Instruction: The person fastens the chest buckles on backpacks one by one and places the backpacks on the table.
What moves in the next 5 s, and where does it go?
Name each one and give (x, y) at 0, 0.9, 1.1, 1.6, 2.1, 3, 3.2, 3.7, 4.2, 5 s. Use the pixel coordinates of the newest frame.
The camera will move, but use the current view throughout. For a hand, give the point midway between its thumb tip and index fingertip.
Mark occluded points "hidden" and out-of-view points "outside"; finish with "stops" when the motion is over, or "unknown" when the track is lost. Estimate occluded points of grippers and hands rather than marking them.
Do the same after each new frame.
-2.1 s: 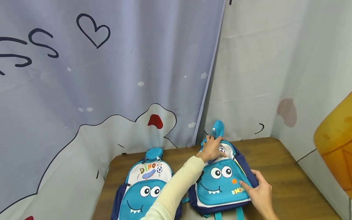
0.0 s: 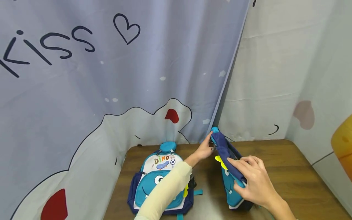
larger blue dinosaur backpack: (235, 170) (227, 173) (228, 174) (228, 177) stops
left hand: (213, 139) (209, 148) (208, 153) (204, 158) (205, 161) (209, 157) (213, 158) (226, 164) (242, 177) (238, 183)
right hand: (228, 169) (212, 188) (208, 192) (203, 196) (203, 199) (214, 184) (225, 178) (242, 176) (244, 180) (243, 182)

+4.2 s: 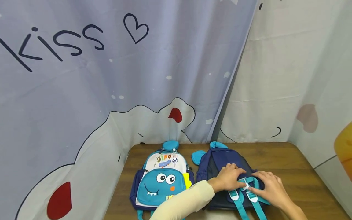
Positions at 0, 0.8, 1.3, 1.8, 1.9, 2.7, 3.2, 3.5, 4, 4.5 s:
left hand: (244, 178) (239, 183) (231, 180) (225, 179) (225, 179) (228, 181) (227, 179) (228, 179) (229, 178) (231, 180)
right hand: (245, 181) (245, 182) (241, 185) (236, 186) (234, 187) (236, 185) (233, 178) stops

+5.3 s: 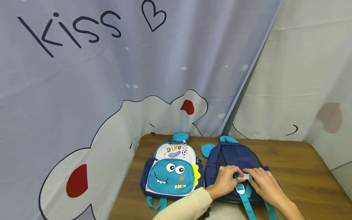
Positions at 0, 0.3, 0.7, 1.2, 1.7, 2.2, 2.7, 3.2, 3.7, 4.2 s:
left hand: (241, 176) (240, 178) (235, 177) (208, 161) (194, 155) (191, 154) (192, 156) (192, 156) (190, 155) (191, 152)
right hand: (242, 175) (242, 176) (241, 176) (222, 174) (206, 175) (193, 175) (193, 174) (194, 178) (192, 179) (192, 174)

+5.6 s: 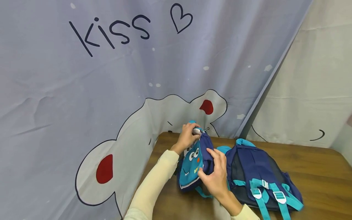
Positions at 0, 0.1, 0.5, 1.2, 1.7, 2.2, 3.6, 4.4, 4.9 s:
smaller blue dinosaur backpack: (196, 160) (196, 160) (198, 160) (197, 158) (194, 156) (190, 156) (193, 167) stops
left hand: (198, 131) (197, 130) (193, 129) (189, 130) (185, 128) (179, 125) (178, 155) (190, 155) (202, 168)
right hand: (202, 158) (200, 157) (194, 156) (186, 158) (192, 164) (187, 170) (177, 186) (189, 175) (205, 166)

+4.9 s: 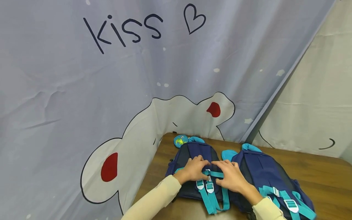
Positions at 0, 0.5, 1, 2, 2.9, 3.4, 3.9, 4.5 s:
left hand: (207, 170) (206, 169) (199, 167) (192, 166) (189, 166) (190, 167) (191, 168) (193, 170)
right hand: (211, 169) (213, 172) (204, 176) (198, 179) (201, 169) (199, 167) (198, 168) (197, 170)

